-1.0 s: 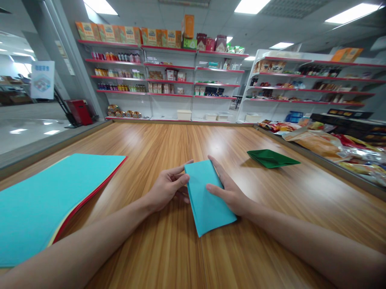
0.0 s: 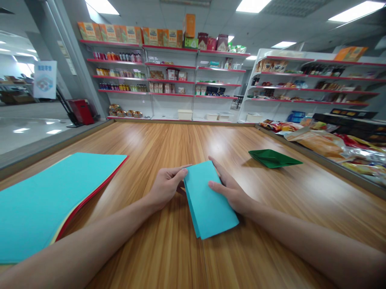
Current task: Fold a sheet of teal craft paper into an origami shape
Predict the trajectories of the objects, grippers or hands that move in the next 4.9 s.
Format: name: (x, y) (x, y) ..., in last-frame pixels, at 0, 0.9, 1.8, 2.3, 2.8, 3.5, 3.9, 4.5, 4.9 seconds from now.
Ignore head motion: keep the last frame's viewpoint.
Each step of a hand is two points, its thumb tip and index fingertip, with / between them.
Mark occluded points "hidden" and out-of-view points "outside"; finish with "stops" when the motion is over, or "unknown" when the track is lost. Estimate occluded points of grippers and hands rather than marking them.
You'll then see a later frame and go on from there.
folded teal paper: (209, 197) (209, 202) (211, 202) (210, 201) (210, 200) (211, 200) (212, 203) stops
left hand: (190, 170)/(196, 169) (197, 178)/(192, 195) (193, 183)/(192, 196) (196, 183)/(200, 184) (196, 181)/(200, 181) (198, 180)/(198, 186) (198, 180)/(194, 192) (199, 184)/(197, 192) (199, 184)/(193, 195)
right hand: (210, 182)/(207, 161) (208, 182)/(205, 176) (207, 184)/(206, 176) (207, 183)/(207, 176) (208, 183)/(208, 175) (207, 182)/(207, 178) (211, 175)/(210, 183) stops

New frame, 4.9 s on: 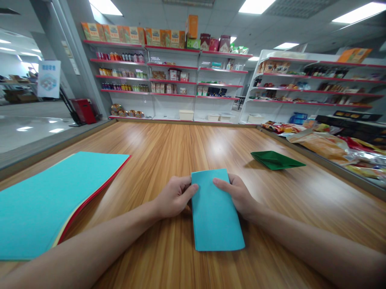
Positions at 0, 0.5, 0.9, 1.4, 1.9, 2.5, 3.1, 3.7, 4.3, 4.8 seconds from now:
folded teal paper: (215, 209) (213, 228) (212, 227) (207, 233) (204, 235) (207, 241) (211, 246) (208, 188) (206, 186) (205, 186)
left hand: (202, 186)/(195, 197) (204, 194)/(198, 204) (203, 190)/(190, 202) (205, 197)/(203, 208) (204, 197)/(199, 207) (202, 198)/(189, 210) (210, 205)/(187, 208) (196, 177)/(196, 174) (194, 173)/(186, 183) (193, 173)/(186, 183)
right hand: (214, 180)/(212, 184) (211, 184)/(215, 192) (212, 182)/(217, 191) (210, 193)/(201, 182) (208, 196)/(198, 183) (209, 199)/(200, 188) (205, 195)/(206, 201) (230, 168)/(230, 172) (226, 169)/(226, 177) (226, 169)/(225, 177)

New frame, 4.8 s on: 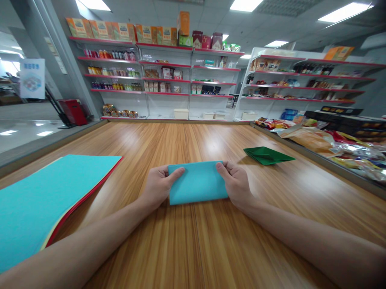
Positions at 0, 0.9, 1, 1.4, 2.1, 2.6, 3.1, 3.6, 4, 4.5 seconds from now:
left hand: (185, 169)/(179, 180) (185, 169)/(181, 179) (185, 169)/(183, 178) (184, 171)/(185, 176) (184, 171)/(185, 176) (185, 171)/(184, 177) (185, 171)/(184, 177) (185, 171)/(186, 172) stops

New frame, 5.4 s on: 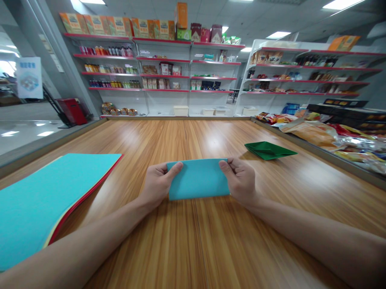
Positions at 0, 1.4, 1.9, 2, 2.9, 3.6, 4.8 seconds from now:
folded teal paper: (198, 179) (198, 179) (200, 221) (199, 222) (196, 170) (188, 174) (195, 188)
left hand: (182, 165)/(178, 178) (182, 166)/(183, 173) (193, 203)/(173, 208) (193, 203)/(170, 204) (185, 171)/(175, 186) (183, 168)/(174, 180) (192, 181)/(192, 187)
right hand: (220, 162)/(223, 172) (221, 162)/(222, 172) (206, 178)/(211, 187) (207, 178)/(212, 187) (203, 182)/(192, 176) (203, 187)/(201, 200) (206, 181)/(206, 193)

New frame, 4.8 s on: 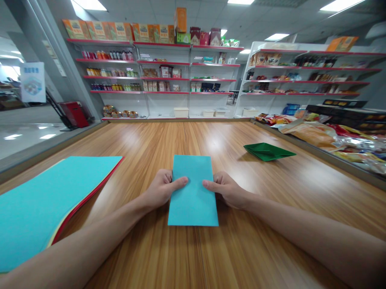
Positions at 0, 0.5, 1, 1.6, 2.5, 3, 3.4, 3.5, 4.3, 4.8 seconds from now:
folded teal paper: (193, 189) (196, 195) (201, 196) (193, 232) (194, 227) (194, 179) (194, 177) (195, 176) (188, 196) (191, 192)
left hand: (190, 182)/(191, 189) (194, 184)/(193, 193) (198, 184)/(198, 200) (198, 201)/(189, 211) (194, 203)/(177, 210) (182, 169)/(179, 176) (182, 169)/(182, 169) (182, 168)/(182, 169) (189, 176)/(178, 189) (187, 176)/(176, 188)
right hand: (204, 182)/(204, 194) (204, 180)/(202, 186) (203, 177)/(204, 184) (201, 190)/(203, 196) (204, 187)/(207, 195) (215, 165)/(213, 169) (215, 165)/(214, 168) (215, 165)/(215, 169) (207, 168)/(204, 179) (206, 170)/(206, 180)

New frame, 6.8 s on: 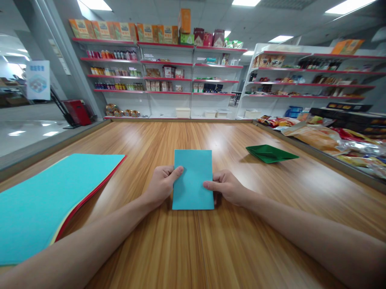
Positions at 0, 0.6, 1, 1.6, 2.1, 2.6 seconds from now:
folded teal paper: (193, 179) (199, 196) (194, 200) (188, 196) (187, 188) (183, 184)
left hand: (184, 168)/(178, 183) (193, 180)/(189, 191) (188, 167)/(183, 181) (181, 163)/(174, 178) (172, 158)/(167, 175) (168, 158)/(165, 173)
right hand: (204, 184)/(209, 195) (207, 177)/(202, 180) (201, 182)/(204, 189) (202, 180)/(207, 195) (198, 188)/(206, 201) (197, 202)/(201, 211)

